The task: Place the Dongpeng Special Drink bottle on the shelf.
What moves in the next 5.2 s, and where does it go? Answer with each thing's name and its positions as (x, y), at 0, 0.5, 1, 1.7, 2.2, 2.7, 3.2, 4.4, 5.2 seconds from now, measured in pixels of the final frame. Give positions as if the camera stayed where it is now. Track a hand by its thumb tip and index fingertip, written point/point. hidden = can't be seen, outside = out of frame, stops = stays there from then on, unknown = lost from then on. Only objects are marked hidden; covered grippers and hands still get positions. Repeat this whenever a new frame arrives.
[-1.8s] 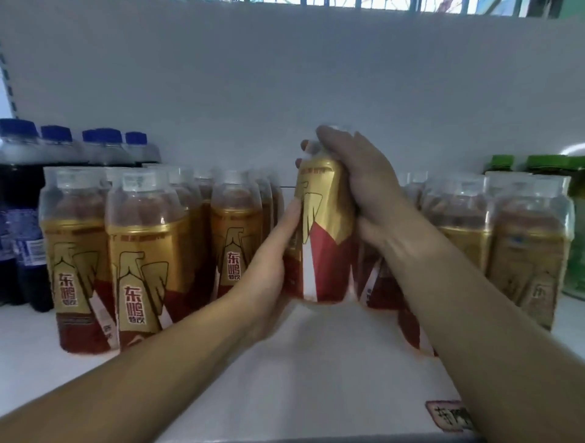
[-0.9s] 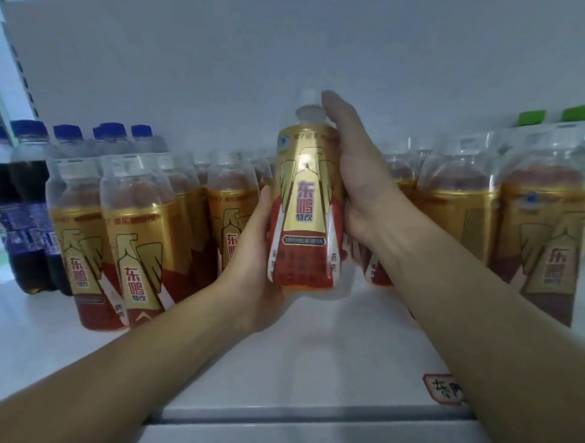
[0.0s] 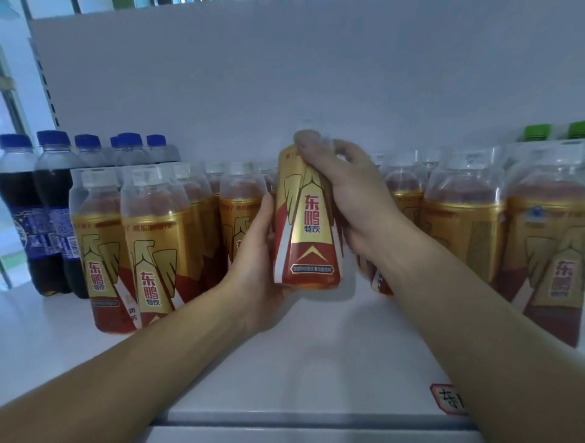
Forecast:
gold and red Dongpeng drink bottle: (309, 208) (319, 207) (297, 219) (265, 245) (241, 235) (238, 258) (230, 251) (228, 242) (228, 242)
gold and red Dongpeng drink bottle: (462, 233) (462, 233) (462, 233) (462, 233) (462, 233) (462, 233) (462, 233) (356, 208) (341, 222)
left hand: (276, 191)/(324, 214) (280, 184)/(328, 205) (268, 186)/(340, 227) (295, 353)/(299, 256) (268, 287)/(204, 128) (200, 255)/(173, 164) (179, 264)/(194, 205) (368, 212)/(358, 199) (305, 199)/(353, 216)
right hand: (290, 146)/(310, 149) (288, 149)/(323, 123) (270, 114)/(275, 158) (237, 140)/(223, 118) (196, 153)/(216, 112) (210, 286)/(249, 222) (197, 314)/(244, 234) (323, 80)/(328, 88) (331, 135)/(328, 153)

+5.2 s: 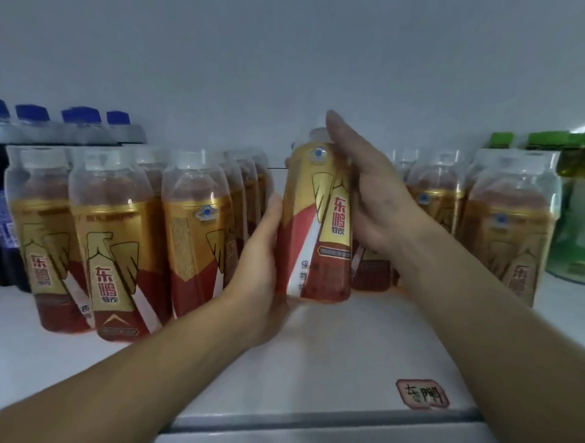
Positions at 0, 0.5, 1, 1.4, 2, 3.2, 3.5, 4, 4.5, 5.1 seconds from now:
gold and red Dongpeng drink bottle: (318, 217) (315, 223) (320, 215) (319, 215) (311, 221) (335, 220) (306, 209) (296, 227) (293, 225) (285, 201)
left hand: (282, 193)/(330, 212) (297, 223)/(336, 236) (294, 209)/(337, 226) (286, 206)/(335, 230) (281, 205)/(327, 221) (293, 203)/(341, 223) (281, 193)/(324, 202) (289, 191)/(292, 118) (237, 204)/(242, 199) (237, 206)/(241, 209)
right hand: (312, 127)/(307, 145) (310, 135)/(295, 161) (317, 126)/(298, 148) (313, 131)/(292, 161) (300, 138)/(302, 147) (324, 126)/(296, 166) (292, 168)/(289, 134) (268, 169)/(291, 142) (274, 250)/(293, 219) (270, 211)/(306, 191)

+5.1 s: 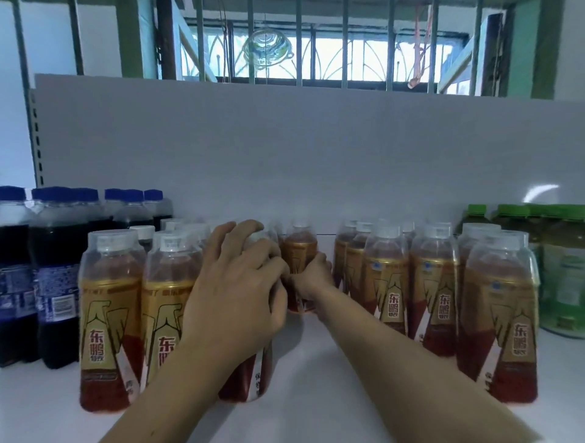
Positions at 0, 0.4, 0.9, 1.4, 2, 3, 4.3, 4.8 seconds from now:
gold and red Dongpeng drink bottle: (299, 265) (303, 265) (310, 266) (322, 269) stops
gold and red Dongpeng drink bottle: (386, 283) (386, 283) (388, 285) (366, 277) (357, 264) (348, 278) (360, 281) (350, 262)
left hand: (278, 280)/(275, 280) (280, 282)/(279, 281) (344, 292)/(341, 281) (386, 296)/(354, 271) (342, 262)/(354, 257) (324, 276)/(364, 291) (340, 258)/(385, 289) (361, 316)/(332, 259)
right hand: (284, 274)/(316, 254) (292, 284)/(321, 256) (360, 226)/(369, 213) (334, 213)/(339, 204) (351, 202)/(344, 209) (358, 207)/(334, 216) (355, 208)/(328, 229) (329, 269)/(338, 217)

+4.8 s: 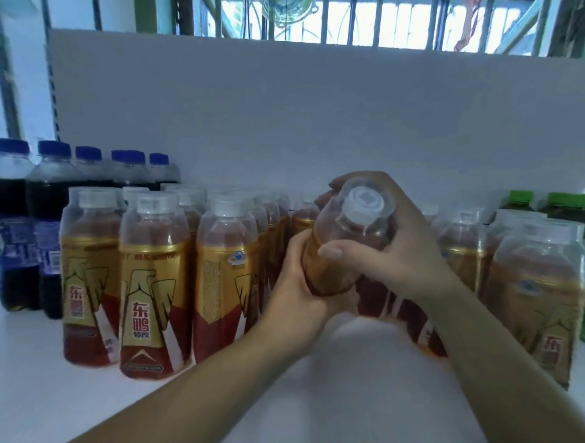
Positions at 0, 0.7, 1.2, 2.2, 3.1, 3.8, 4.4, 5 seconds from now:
gold and red Dongpeng drink bottle: (346, 239) (326, 276) (312, 267) (301, 249) stops
gold and red Dongpeng drink bottle: (373, 274) (373, 274) (373, 274) (380, 261) (370, 296) (368, 273) (360, 274) (372, 274)
left hand: (358, 303)/(332, 237) (297, 238)/(302, 179) (264, 258)/(267, 231) (353, 281)/(358, 241) (362, 283)/(375, 283) (333, 248)/(370, 263) (328, 250)/(375, 283) (332, 249)/(375, 273)
right hand: (318, 245)/(336, 186) (298, 244)/(332, 209) (303, 284)/(312, 270) (360, 208)/(372, 198) (354, 190)/(333, 217) (362, 184)/(356, 200) (365, 188)/(344, 202) (378, 184)/(364, 200)

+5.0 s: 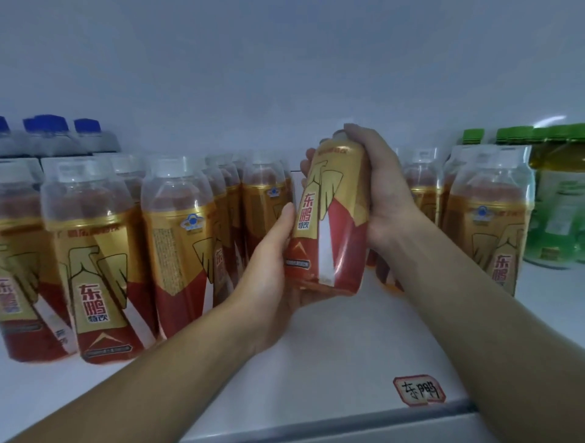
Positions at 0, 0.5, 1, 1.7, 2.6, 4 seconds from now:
gold and red Dongpeng drink bottle: (331, 212) (330, 210) (326, 221) (319, 216) (303, 199) (257, 228)
left hand: (294, 201)/(340, 221) (302, 193)/(331, 204) (306, 197)/(342, 220) (290, 196)/(355, 226) (331, 251)/(296, 193) (217, 206)/(222, 189)
right hand: (335, 127)/(323, 146) (332, 131)/(326, 150) (319, 140)/(318, 158) (310, 136)/(291, 179) (337, 131)/(289, 153) (242, 248)/(262, 211)

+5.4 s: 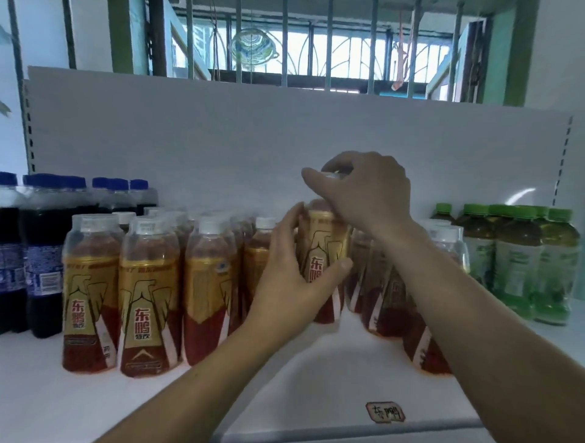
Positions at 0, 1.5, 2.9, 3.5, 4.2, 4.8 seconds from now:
gold and red Dongpeng drink bottle: (324, 251) (326, 267) (322, 270) (319, 277) (350, 279) (308, 275)
left hand: (353, 261)/(313, 202) (310, 258)/(337, 269) (307, 251)/(335, 267) (294, 257)/(359, 289) (361, 341)/(335, 269) (301, 281)/(274, 210)
right hand: (305, 162)/(321, 163) (338, 194)/(319, 214) (327, 201)/(328, 205) (323, 209)/(306, 230) (331, 254)/(328, 208) (291, 266)/(322, 203)

